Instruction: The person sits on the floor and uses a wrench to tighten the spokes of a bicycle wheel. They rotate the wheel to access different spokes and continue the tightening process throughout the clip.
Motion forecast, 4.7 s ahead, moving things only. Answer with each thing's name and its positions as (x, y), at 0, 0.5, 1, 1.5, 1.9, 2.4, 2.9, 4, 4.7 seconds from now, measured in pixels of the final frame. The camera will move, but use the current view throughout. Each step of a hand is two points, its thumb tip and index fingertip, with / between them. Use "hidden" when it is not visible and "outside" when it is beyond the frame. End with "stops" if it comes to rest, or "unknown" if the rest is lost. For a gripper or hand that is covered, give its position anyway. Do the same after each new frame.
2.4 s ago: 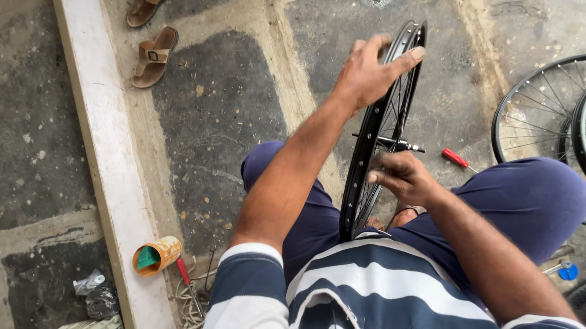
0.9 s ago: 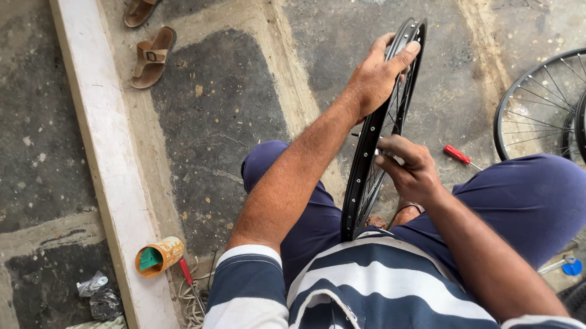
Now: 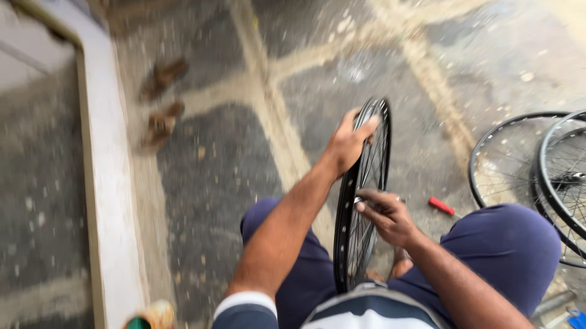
black spoked bicycle wheel: (364, 196) (365, 196) (363, 194) (365, 196) (365, 193) (360, 182) (359, 183) (362, 187) (364, 182)
left hand: (376, 119)/(372, 111) (372, 122)/(362, 115) (374, 124)/(363, 114) (376, 126)/(365, 116) (379, 124)/(369, 112) (378, 115)/(362, 101) (375, 116)/(359, 103) (375, 114)/(366, 103) (381, 112)/(367, 100)
right hand: (357, 206)/(353, 196) (349, 208)/(353, 198) (344, 209)/(355, 199) (355, 210)/(349, 195) (358, 211)/(359, 197) (346, 204)/(355, 189) (357, 202)/(344, 189) (358, 202)/(359, 191) (356, 205)/(349, 182)

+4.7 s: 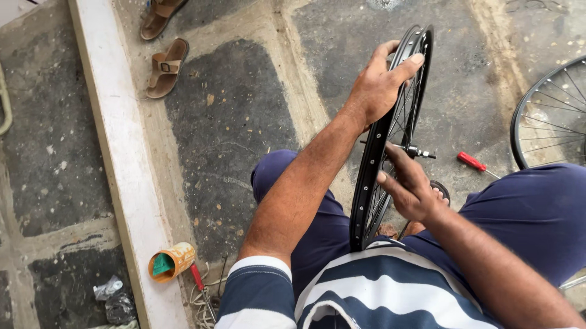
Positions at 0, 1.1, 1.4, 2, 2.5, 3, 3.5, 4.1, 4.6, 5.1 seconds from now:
black spoked bicycle wheel: (390, 144) (396, 141) (396, 140) (396, 143) (396, 138) (393, 137) (393, 145) (404, 144) (402, 145) (375, 143)
small metal spoke wrench: hidden (394, 169) (400, 167) (410, 162) (403, 161) (393, 159) (398, 162) (404, 164) (394, 163) (385, 145)
left hand: (418, 60)/(402, 45) (396, 181)/(373, 138) (400, 182)/(373, 136) (400, 189)/(381, 151) (392, 185)/(365, 130) (356, 149)/(379, 139) (374, 146)/(396, 157) (356, 146)/(398, 149) (412, 138)/(410, 83) (376, 182)/(358, 123)
right hand: (380, 170)/(373, 145) (386, 167)/(387, 145) (384, 167)/(378, 147) (392, 163)/(394, 146) (390, 160)/(384, 145) (378, 147)/(389, 141) (390, 168)/(388, 154) (393, 162)/(400, 155) (393, 164)/(396, 152) (392, 153)/(390, 138)

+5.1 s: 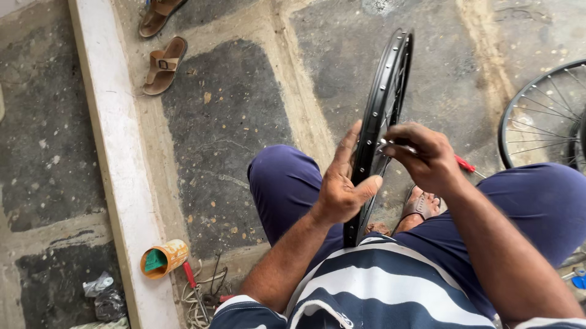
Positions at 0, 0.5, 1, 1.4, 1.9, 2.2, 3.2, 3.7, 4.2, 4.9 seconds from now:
black spoked bicycle wheel: (376, 142) (384, 149) (376, 151) (373, 150) (383, 159) (386, 146) (379, 159) (375, 145) (376, 148) (383, 138)
small metal spoke wrench: (385, 144) (381, 153) (377, 163) hidden hidden hidden hidden (384, 161) (385, 156) (388, 147)
left hand: (376, 181)/(359, 122) (391, 127)/(372, 81) (402, 91)/(396, 40) (403, 88)/(394, 39) (398, 96)/(394, 60) (397, 106)/(396, 70) (414, 90)/(414, 51) (415, 81)/(413, 40) (417, 85)/(410, 44) (402, 66)/(393, 55)
right hand: (391, 153)/(389, 138) (389, 152)/(380, 154) (367, 172)/(375, 152) (372, 175)/(377, 163) (377, 174)/(364, 153) (365, 163)/(368, 158) (357, 158)/(355, 147) (366, 151)/(381, 147) (374, 166)/(370, 143) (385, 166)/(385, 154)

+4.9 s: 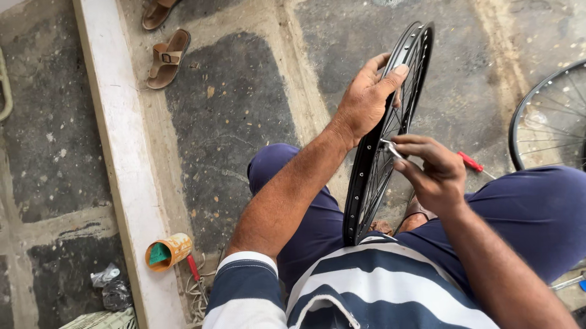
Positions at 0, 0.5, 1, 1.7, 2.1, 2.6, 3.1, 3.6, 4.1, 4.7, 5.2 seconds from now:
small metal spoke wrench: (392, 149) (382, 153) (384, 167) hidden hidden hidden (390, 167) hidden hidden (389, 159) hidden
left hand: (404, 68)/(396, 55) (422, 69)/(403, 28) (427, 81)/(408, 36) (437, 86)/(420, 41) (433, 79)/(420, 36) (433, 79)/(420, 37) (430, 79)/(421, 39) (431, 74)/(422, 40) (430, 79)/(422, 46) stops
right hand: (389, 168)/(390, 155) (378, 161)/(376, 144) (386, 174)/(379, 156) (361, 165)/(364, 153) (385, 171)/(376, 150) (388, 162)/(380, 147) (373, 161)/(388, 153) (382, 169)/(382, 150) (383, 165)/(375, 149) (381, 167)/(379, 151) (366, 165)/(388, 160)

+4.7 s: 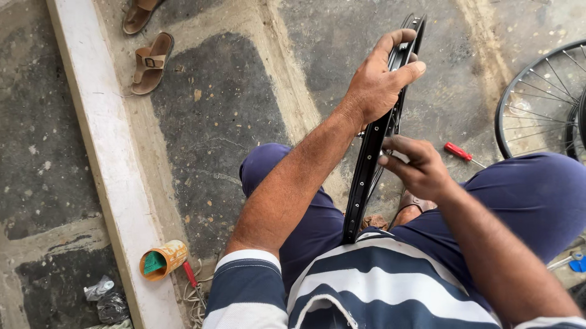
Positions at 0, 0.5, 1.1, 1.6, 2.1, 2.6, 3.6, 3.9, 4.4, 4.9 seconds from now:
left hand: (421, 70)/(412, 37) (423, 71)/(414, 39) (420, 68)/(411, 39) (416, 70)/(407, 38) (418, 68)/(403, 34) (410, 59)/(392, 48) (421, 71)/(409, 47) (422, 74)/(409, 52) stops
right hand: (377, 162)/(374, 146) (361, 161)/(383, 155) (362, 163)/(381, 150) (376, 163)/(360, 145) (356, 160)/(380, 153) (381, 167)/(382, 155) (368, 145)/(384, 141) (391, 157)/(375, 138) (374, 159)/(369, 140) (387, 163)/(367, 144)

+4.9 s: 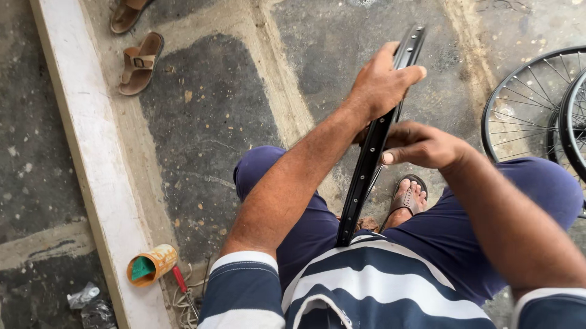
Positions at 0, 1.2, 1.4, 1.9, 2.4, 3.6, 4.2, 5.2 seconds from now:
black spoked bicycle wheel: (379, 139) (378, 139) (378, 138) (378, 137) (377, 138) (378, 140) (386, 121) (379, 132)
left hand: (418, 73)/(401, 52) (415, 69)/(399, 50) (413, 69)/(394, 48) (417, 73)/(399, 51) (415, 71)/(395, 51) (416, 72)/(399, 52) (399, 48)/(379, 50) (420, 55)/(400, 22)
right hand: (381, 161)/(361, 142) (368, 150)/(378, 138) (378, 149)/(373, 137) (372, 165)/(361, 142) (370, 152)/(379, 141) (376, 161)/(366, 136) (368, 164)/(367, 158) (372, 161)/(368, 134)

